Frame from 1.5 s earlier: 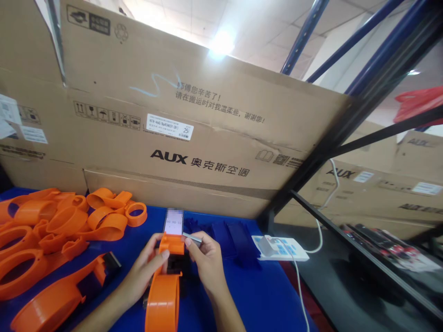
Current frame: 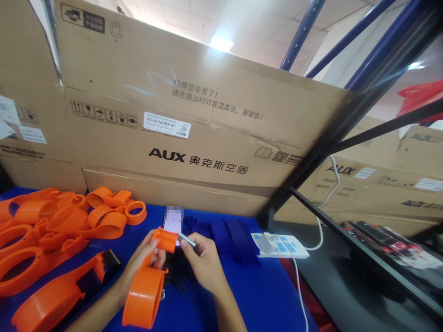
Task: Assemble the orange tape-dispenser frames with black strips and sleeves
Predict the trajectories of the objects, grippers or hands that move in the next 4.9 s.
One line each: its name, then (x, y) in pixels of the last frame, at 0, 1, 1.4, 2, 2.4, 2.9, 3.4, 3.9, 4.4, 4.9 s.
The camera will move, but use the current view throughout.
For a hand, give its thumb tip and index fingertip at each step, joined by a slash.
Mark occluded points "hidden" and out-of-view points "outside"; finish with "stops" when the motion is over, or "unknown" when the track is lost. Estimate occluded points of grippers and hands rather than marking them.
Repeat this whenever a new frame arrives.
orange tape-dispenser frame: (147, 281) (153, 273) (156, 277) (137, 263) (125, 254) (152, 273) (157, 281) (153, 284) (147, 279) (148, 280)
silver metal blade: (187, 240) (178, 229) (169, 228) (152, 216) (141, 208) (164, 226) (162, 229) (161, 233) (154, 227) (156, 228)
black plastic strip: hidden hidden hidden hidden hidden (175, 236) (169, 238) (162, 240) (156, 234) (158, 235)
right hand: (181, 239)/(184, 251) (187, 238)/(181, 233) (177, 244)/(168, 241) (174, 256)/(168, 245) (171, 259)/(162, 252) (181, 243)/(175, 232) (179, 247)/(172, 237) (179, 248)/(169, 239) (200, 250)/(196, 241) (197, 251)/(194, 247)

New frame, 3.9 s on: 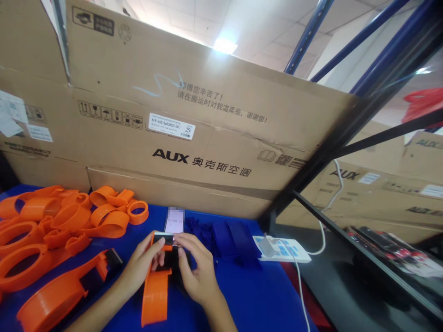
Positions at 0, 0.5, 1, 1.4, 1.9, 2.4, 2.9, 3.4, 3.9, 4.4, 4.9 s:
small dark blue plastic clip: hidden hidden hidden hidden (202, 247) (180, 245) (175, 240) (178, 237) (179, 239) (175, 241) (172, 241)
left hand: (165, 236)/(164, 245) (159, 229)/(156, 246) (160, 231)/(157, 246) (161, 233)/(158, 247) (162, 234)/(159, 247) (167, 238)/(167, 251) (164, 236)/(164, 248) stops
right hand: (182, 249)/(173, 239) (201, 251)/(198, 243) (198, 252)/(196, 248) (199, 251)/(198, 242) (199, 243)/(196, 243) (186, 235)/(179, 236) (179, 243)/(175, 233) (180, 244)/(176, 240) (179, 246)/(179, 231) (177, 249)/(174, 229) (176, 251)/(171, 231)

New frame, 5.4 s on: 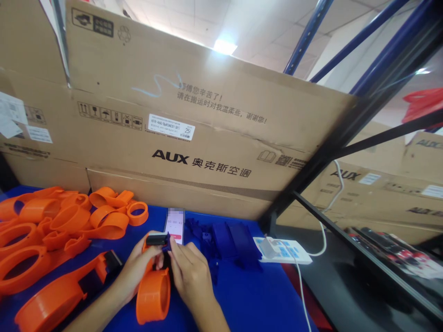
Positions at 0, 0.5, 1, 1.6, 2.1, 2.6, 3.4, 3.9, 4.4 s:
orange tape-dispenser frame: (153, 285) (154, 286) (155, 287) (151, 298) (163, 287) (162, 293) (142, 262) (136, 272) hidden
black plastic strip: (156, 240) (156, 241) (156, 239) (161, 257) (172, 252) (172, 253) (163, 236) (158, 227) hidden
small dark blue plastic clip: (167, 244) (166, 245) (166, 244) (169, 268) (176, 264) (176, 264) (142, 223) (163, 233) hidden
left hand: (163, 242)/(162, 242) (163, 243)/(163, 244) (163, 245)/(163, 248) (162, 276)/(165, 225) (170, 274)/(177, 240) (173, 273)/(178, 241) (139, 226)/(149, 225) (152, 231)/(152, 240) unknown
right hand: (172, 255)/(168, 236) (173, 254)/(170, 234) (173, 254)/(168, 235) (173, 265)/(173, 232) (173, 271)/(174, 247) (173, 269)/(176, 253) (178, 257)/(176, 253) (216, 239)/(224, 229) (221, 240)/(225, 231)

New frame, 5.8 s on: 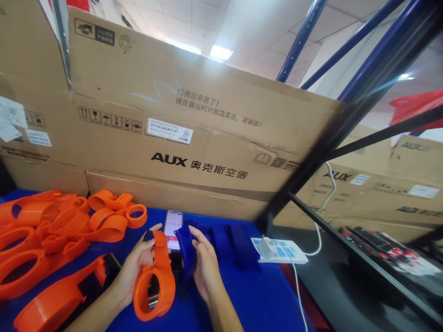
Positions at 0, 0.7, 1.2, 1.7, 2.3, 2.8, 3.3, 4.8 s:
orange tape-dispenser frame: (155, 279) (161, 275) (160, 275) (160, 252) (152, 254) (151, 256) (169, 257) hidden
curved dark blue plastic cover: (186, 250) (175, 252) (172, 253) (174, 257) (169, 263) (169, 263) (174, 243) hidden
left hand: (157, 238)/(160, 224) (162, 240)/(158, 224) (160, 239)/(156, 223) (159, 243)/(157, 223) (161, 255)/(156, 239) (159, 257)/(152, 241) (151, 242)/(158, 231) unknown
right hand: (192, 237)/(186, 227) (168, 252)/(166, 236) (167, 255)/(167, 236) (166, 268)/(172, 234) (158, 282)/(170, 244) (155, 282)/(167, 246) (184, 256)/(188, 232) (183, 267)/(171, 269)

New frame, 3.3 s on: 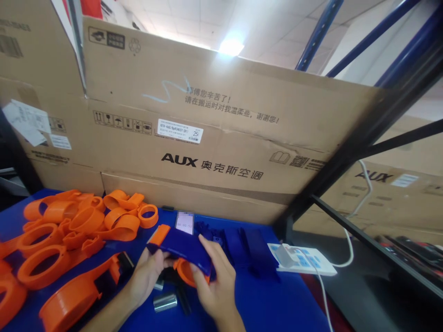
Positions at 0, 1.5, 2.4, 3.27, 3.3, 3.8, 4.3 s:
orange tape-dispenser frame: (180, 263) hidden outside stops
bunch of black plastic strips: hidden (167, 212) hidden hidden hidden (183, 257) (188, 296)
right hand: (196, 261)/(200, 235) (195, 273)/(182, 274) (217, 253)/(200, 251) (213, 255)/(196, 254) (213, 254)/(196, 254) (243, 259)/(217, 251) (239, 257)/(214, 252)

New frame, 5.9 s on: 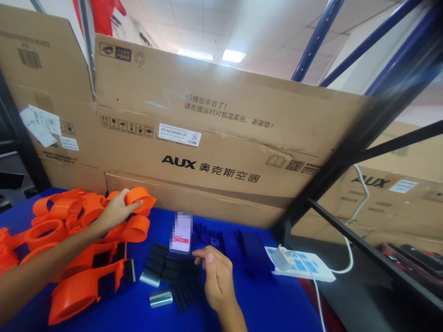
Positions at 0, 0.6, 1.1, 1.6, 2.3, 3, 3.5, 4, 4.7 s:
orange tape-dispenser frame: (139, 194) (130, 195) (189, 283) (195, 268) (160, 245) (155, 243) stops
right hand: (209, 254)/(191, 255) (208, 255)/(190, 256) (203, 244)/(193, 232) (207, 236)/(200, 229) (187, 254)/(182, 255) (162, 295)/(160, 288) (162, 292)/(160, 291) (163, 291)/(162, 291) (164, 287)/(164, 292)

